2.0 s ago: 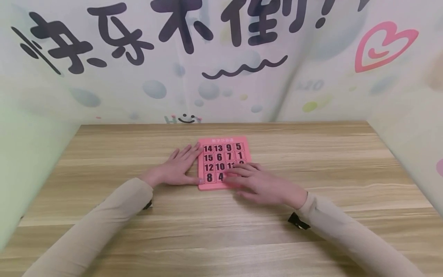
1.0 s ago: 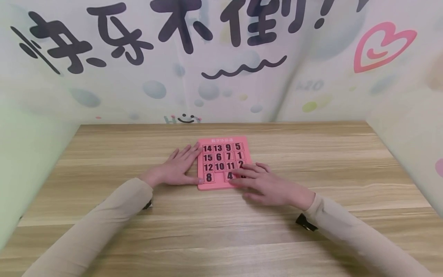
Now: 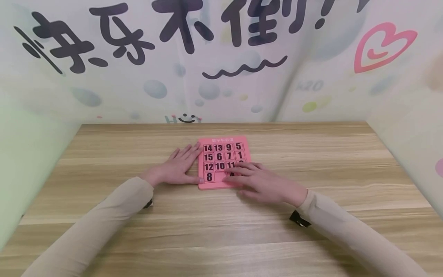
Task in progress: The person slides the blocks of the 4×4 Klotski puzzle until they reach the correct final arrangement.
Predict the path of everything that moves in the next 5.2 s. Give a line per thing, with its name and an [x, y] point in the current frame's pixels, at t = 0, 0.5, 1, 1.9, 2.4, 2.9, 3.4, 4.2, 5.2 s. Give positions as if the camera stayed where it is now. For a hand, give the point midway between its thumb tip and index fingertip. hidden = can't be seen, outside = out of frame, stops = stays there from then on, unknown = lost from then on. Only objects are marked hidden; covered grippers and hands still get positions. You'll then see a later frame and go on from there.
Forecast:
pink number 8 tile: [210, 177] [210, 177] [210, 177] [221, 176] stops
pink number 12 tile: [209, 167] [209, 167] [209, 167] [209, 167] [209, 167] [209, 167] [209, 168] [210, 177] [210, 178]
right hand: [230, 186] [222, 188] [219, 189] [230, 188] [225, 183] [217, 174] [214, 175] [216, 185] [213, 163]

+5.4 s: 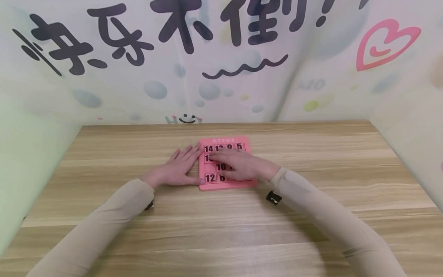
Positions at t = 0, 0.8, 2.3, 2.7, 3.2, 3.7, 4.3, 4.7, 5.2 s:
pink number 15 tile: [209, 158] hidden [210, 168] stops
pink number 14 tile: [209, 149] [209, 149] [209, 149] [209, 155] stops
pink number 13 tile: [219, 148] [219, 148] [219, 148] [219, 148] [219, 148] [219, 148] [219, 149] [215, 149] [209, 150]

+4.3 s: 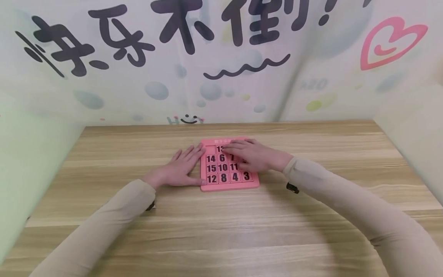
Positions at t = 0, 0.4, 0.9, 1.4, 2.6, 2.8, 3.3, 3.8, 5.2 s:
pink number 13 tile: [221, 149] [217, 150] [210, 150] stops
pink number 9 tile: [231, 148] [231, 148] [231, 148] [231, 148] [221, 149] stops
pink number 5 tile: [241, 147] [241, 147] [241, 147] [241, 147] hidden hidden [241, 147] [237, 148] [230, 148]
right hand: [228, 157] [220, 156] [214, 155] [227, 147] [226, 159] [230, 159] [244, 156] [245, 155] [249, 168]

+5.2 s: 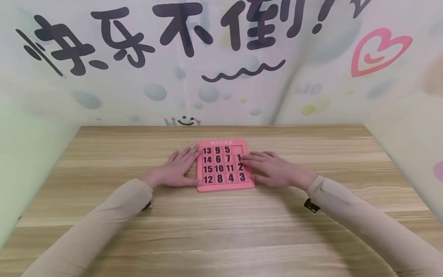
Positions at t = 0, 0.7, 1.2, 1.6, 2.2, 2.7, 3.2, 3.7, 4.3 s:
pink number 1 tile: [239, 158] [237, 149] stops
pink number 2 tile: [240, 166] [240, 166] [240, 166] [240, 167] [239, 163] [239, 158] stops
right hand: [245, 168] [241, 158] [242, 168] [243, 176] [243, 173] [242, 168] unknown

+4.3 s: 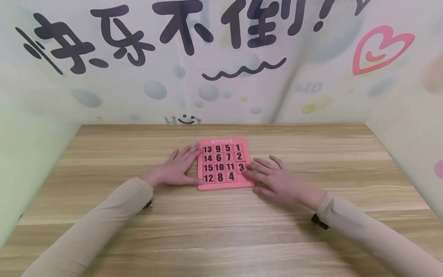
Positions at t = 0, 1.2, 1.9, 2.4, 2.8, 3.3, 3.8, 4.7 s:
pink number 4 tile: [231, 176] [232, 176] [242, 176] hidden hidden hidden hidden hidden
pink number 8 tile: [220, 177] [220, 177] [220, 177] [220, 177] [221, 177] [228, 177] stops
right hand: [247, 180] [235, 191] [246, 190] [232, 190] [225, 191] [234, 191] [238, 189] [217, 189]

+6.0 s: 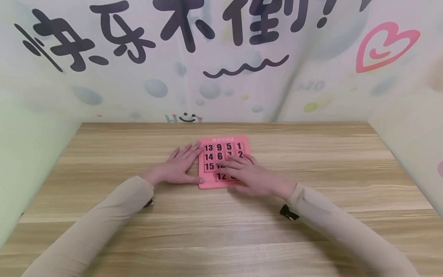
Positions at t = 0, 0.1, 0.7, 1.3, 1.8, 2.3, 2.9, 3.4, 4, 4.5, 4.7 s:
pink number 15 tile: [210, 166] [210, 166] [209, 170] [210, 176] stops
pink number 14 tile: [209, 157] [209, 157] [209, 157] [209, 157] [209, 157] [209, 157] [209, 166] stops
pink number 13 tile: [209, 148] [209, 148] [209, 148] [209, 148] [209, 148] [209, 148] [209, 148] [209, 148] [208, 148] [209, 157] [209, 157]
right hand: [221, 178] [219, 176] [214, 179] [216, 185] [214, 170] [213, 167] [214, 179] [215, 169] [212, 154] [211, 162] [212, 164]

